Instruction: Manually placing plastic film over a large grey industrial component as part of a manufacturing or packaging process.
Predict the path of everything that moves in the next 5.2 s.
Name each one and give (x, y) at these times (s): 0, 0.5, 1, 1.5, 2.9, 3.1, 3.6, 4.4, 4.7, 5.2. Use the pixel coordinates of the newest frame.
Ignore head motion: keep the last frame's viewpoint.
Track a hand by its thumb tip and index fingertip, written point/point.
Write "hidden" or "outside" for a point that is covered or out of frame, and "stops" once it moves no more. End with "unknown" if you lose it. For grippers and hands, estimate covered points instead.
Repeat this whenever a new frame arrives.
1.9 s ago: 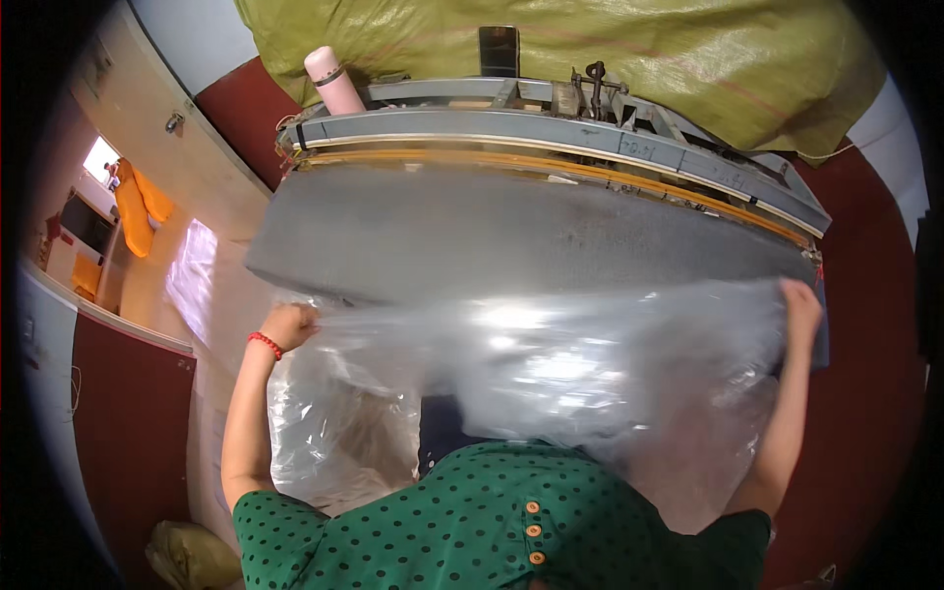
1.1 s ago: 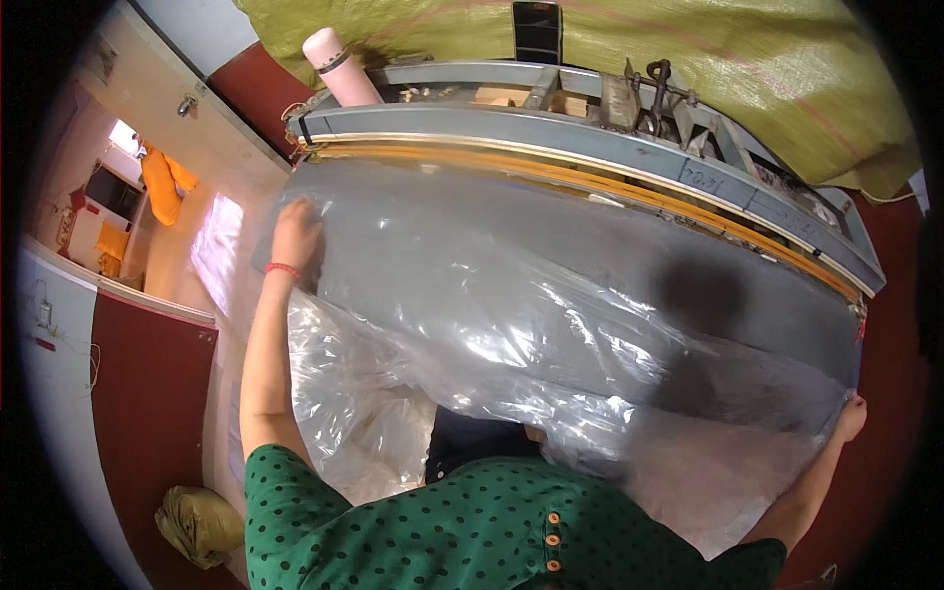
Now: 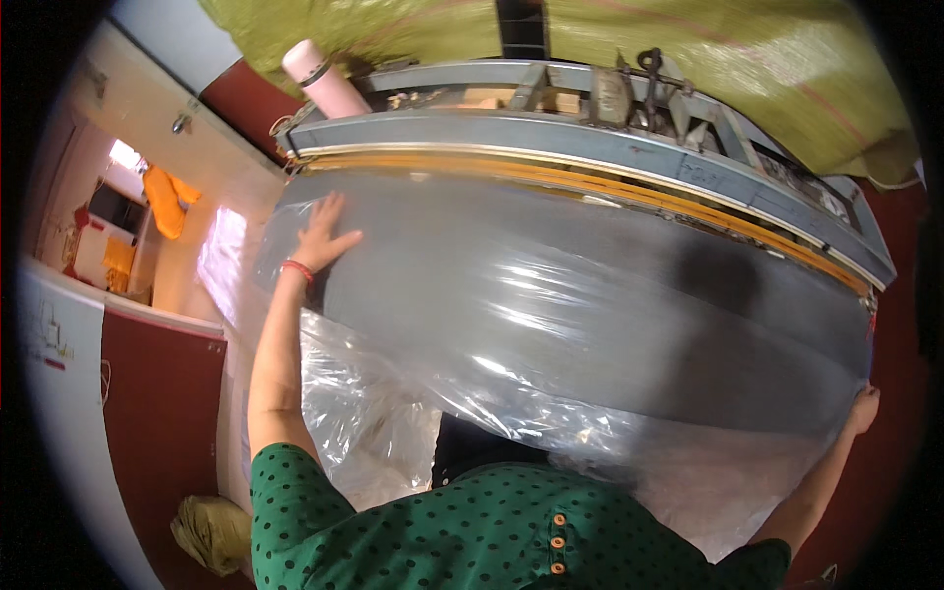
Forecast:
clear plastic film: (538, 354) (644, 385) (672, 391) (600, 445) (562, 380) (563, 375) (630, 362) (629, 340) (601, 338) (532, 390)
left hand: (357, 239)/(341, 199) (596, 256)/(599, 249) (741, 519)/(754, 510) (310, 363)/(326, 354) (424, 254)/(425, 228) (432, 226)/(426, 209) (379, 170)/(390, 176) (334, 164)/(336, 169) (345, 177)/(348, 175) (269, 319)/(275, 306)
right hand: (869, 382)/(872, 387) (866, 377)/(866, 380) (867, 372)/(865, 375) (867, 369)/(870, 374) (877, 380)/(874, 380) (888, 397)/(885, 394) (902, 378)/(895, 374) (869, 289)/(871, 290) (867, 248)/(874, 248) (554, 257)/(561, 253)

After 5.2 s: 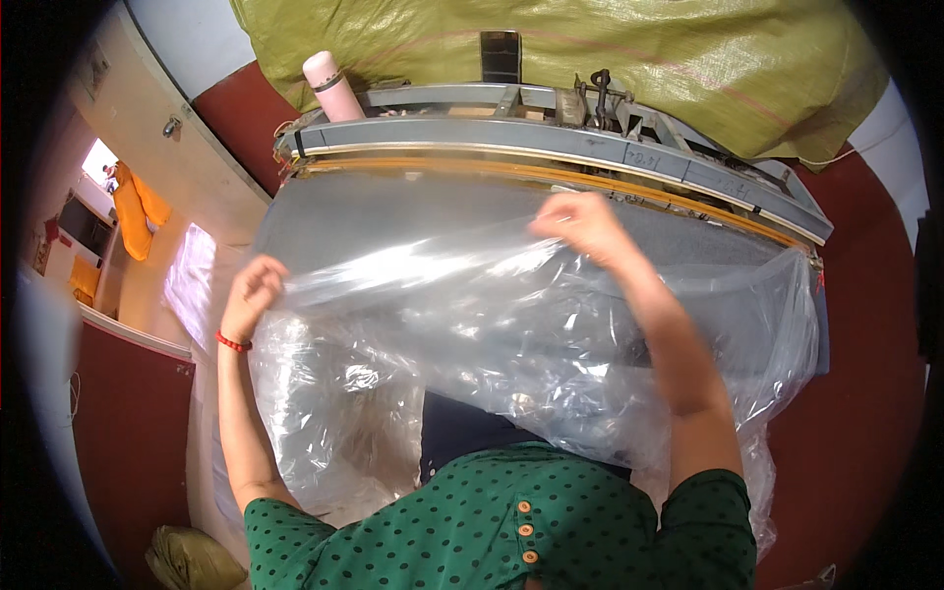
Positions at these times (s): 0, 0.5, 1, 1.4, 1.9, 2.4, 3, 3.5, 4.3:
clear plastic film: (524, 339) (554, 363) (611, 359) (623, 372) (621, 364) (626, 349) (600, 317) (599, 320) (617, 358)
left hand: (277, 288)/(283, 277) (224, 236)/(225, 232) (315, 225)/(306, 210) (609, 294)/(608, 287) (658, 272)/(649, 269) (644, 233)/(639, 232) (475, 162)/(471, 168) (455, 172)/(454, 176) (574, 240)/(556, 237)
right hand: (535, 226)/(539, 225) (840, 349)/(840, 354) (823, 335)/(825, 340) (825, 336)/(826, 343) (823, 332)/(824, 339) (851, 332)/(848, 333) (751, 225)/(755, 233) (755, 234)/(760, 235) (608, 250)/(604, 241)

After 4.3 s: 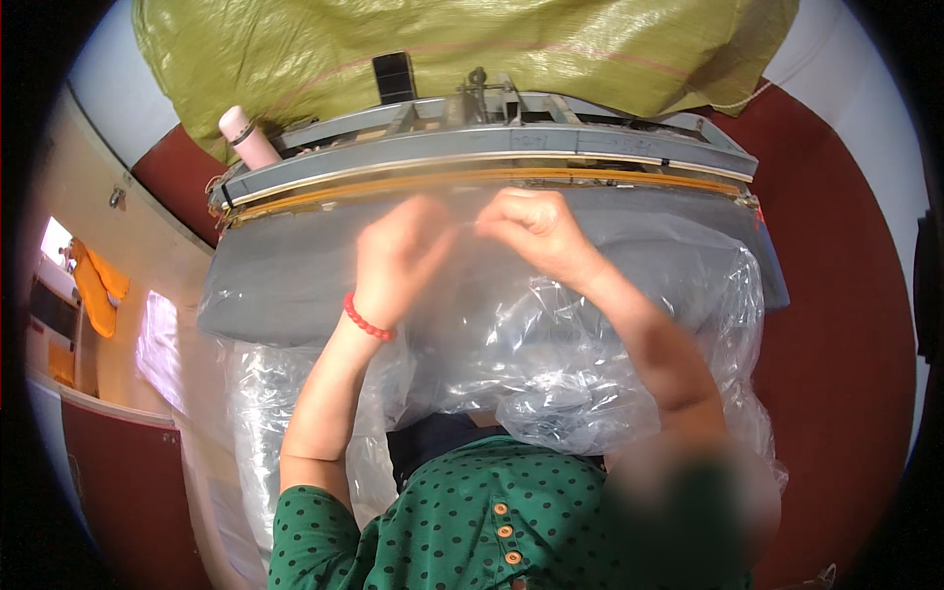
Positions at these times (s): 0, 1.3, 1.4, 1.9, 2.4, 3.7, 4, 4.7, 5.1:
clear plastic film: (524, 332) (465, 316) (479, 314) (578, 345) (624, 342) (472, 325) (481, 328) (520, 300) (520, 295)
left hand: (456, 230)/(436, 231) (258, 249)/(237, 245) (250, 249)/(233, 243) (621, 299)/(629, 288) (648, 459)/(677, 451) (339, 272)/(332, 247) (343, 236)/(330, 244) (278, 209)/(282, 218) (270, 210)/(271, 219)
right hand: (490, 231)/(484, 225) (780, 262)/(785, 269) (779, 256)/(784, 257) (767, 250)/(770, 255) (762, 245)/(764, 251) (772, 250)/(775, 257) (810, 261)/(805, 259) (741, 201)/(738, 204) (733, 188)/(733, 195)

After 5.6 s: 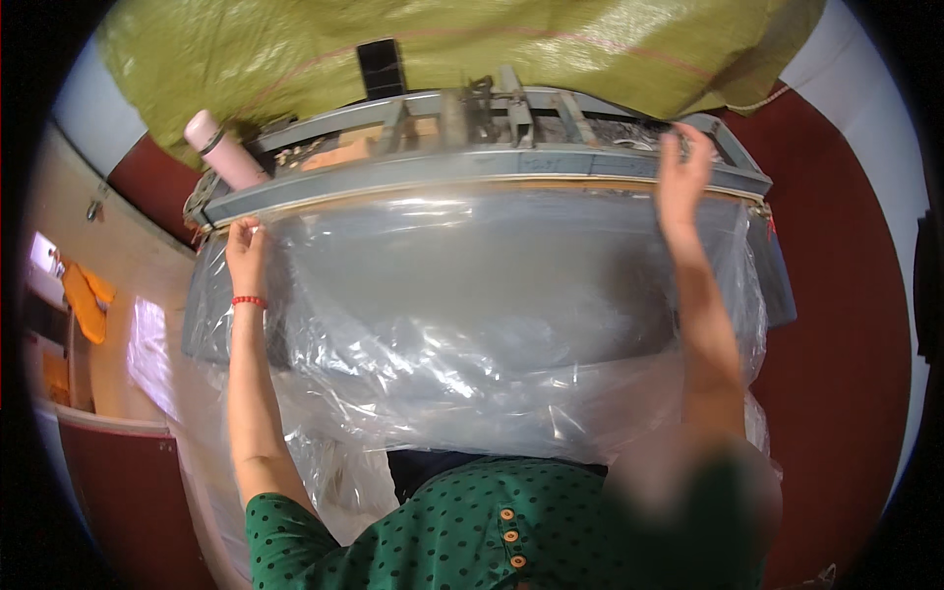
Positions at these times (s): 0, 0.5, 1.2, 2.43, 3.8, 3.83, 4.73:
clear plastic film: (487, 324) (462, 347) (519, 360) (511, 349) (546, 332) (545, 329) (525, 317)
left hand: (257, 228)/(256, 225) (264, 326)/(248, 300) (414, 493)/(378, 435) (334, 277)/(325, 258) (296, 204)/(303, 209) (297, 205)/(302, 211) (272, 216)/(285, 221)
right hand: (670, 140)/(680, 129) (618, 212)/(621, 212) (759, 268)/(763, 273) (759, 270)/(763, 276) (754, 224)/(753, 226) (749, 221)/(748, 223) (723, 202)/(721, 203)

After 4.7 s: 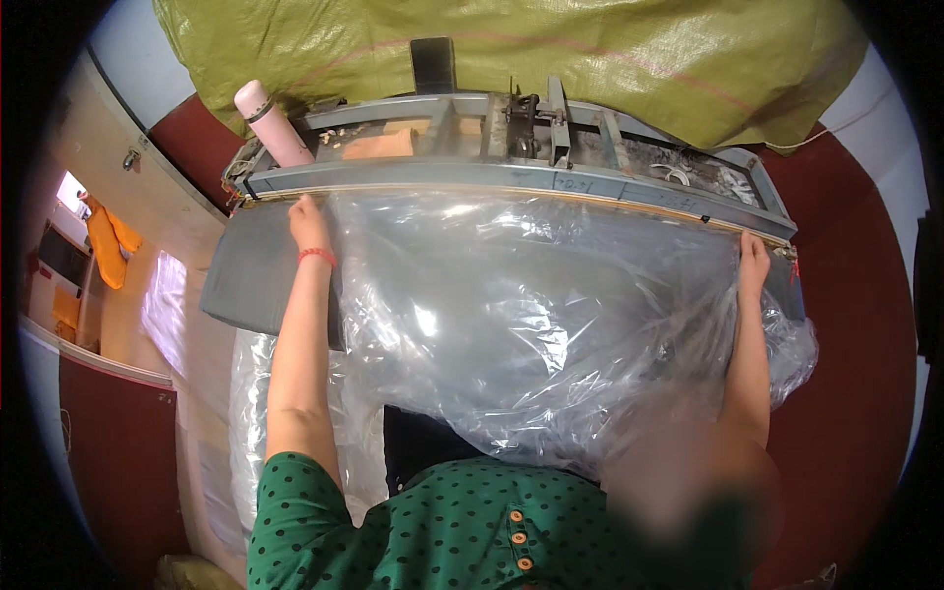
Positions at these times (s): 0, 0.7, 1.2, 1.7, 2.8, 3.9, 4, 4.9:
clear plastic film: (538, 324) (537, 392) (533, 379) (539, 356) (532, 354) (592, 402) (584, 400) (504, 370)
left hand: (306, 194)/(318, 200) (423, 283)/(419, 280) (394, 419)/(401, 408) (295, 333)/(281, 300) (230, 230)/(228, 226) (539, 453)/(561, 404) (531, 452)/(548, 399) (167, 305)/(168, 294)
right hand: (746, 237)/(744, 238) (646, 254)/(653, 217) (613, 171)/(602, 170) (788, 277)/(779, 278) (793, 301)/(795, 306) stops

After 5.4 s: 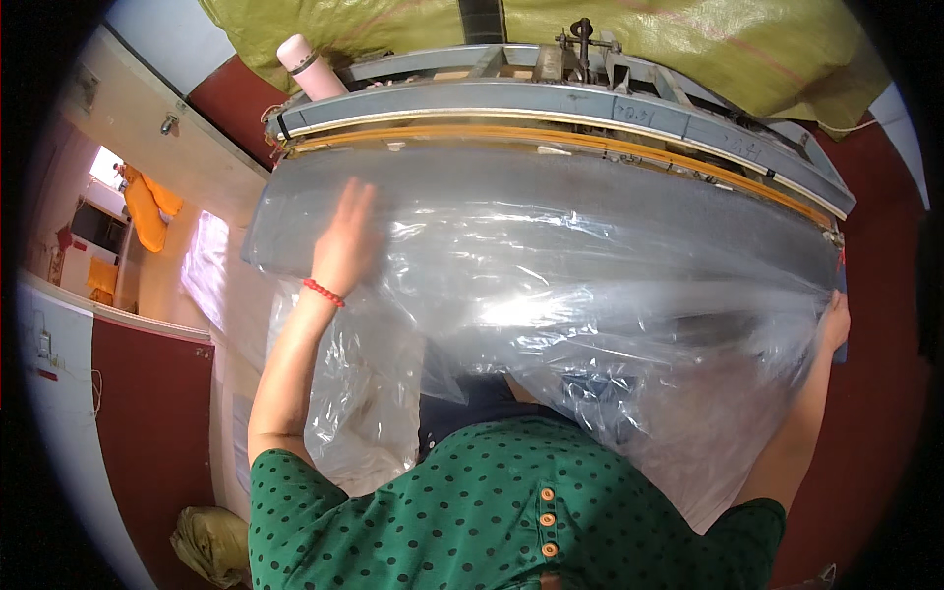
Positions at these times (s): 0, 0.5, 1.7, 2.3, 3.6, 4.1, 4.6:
clear plastic film: (546, 317) (564, 320) (595, 279) (559, 278) (573, 296) (560, 292) (557, 296)
left hand: (377, 235)/(368, 188) (438, 199)/(430, 196) (367, 134)/(369, 147) (347, 164)/(342, 161) (414, 217)/(406, 184) (391, 226)/(383, 191) (372, 221)/(354, 191)
right hand: (838, 291)/(837, 297) (846, 299)/(844, 301) (806, 211)/(807, 220) (654, 132)/(667, 114) (818, 289)/(819, 294) (820, 299)/(821, 303) (823, 301)/(823, 306)

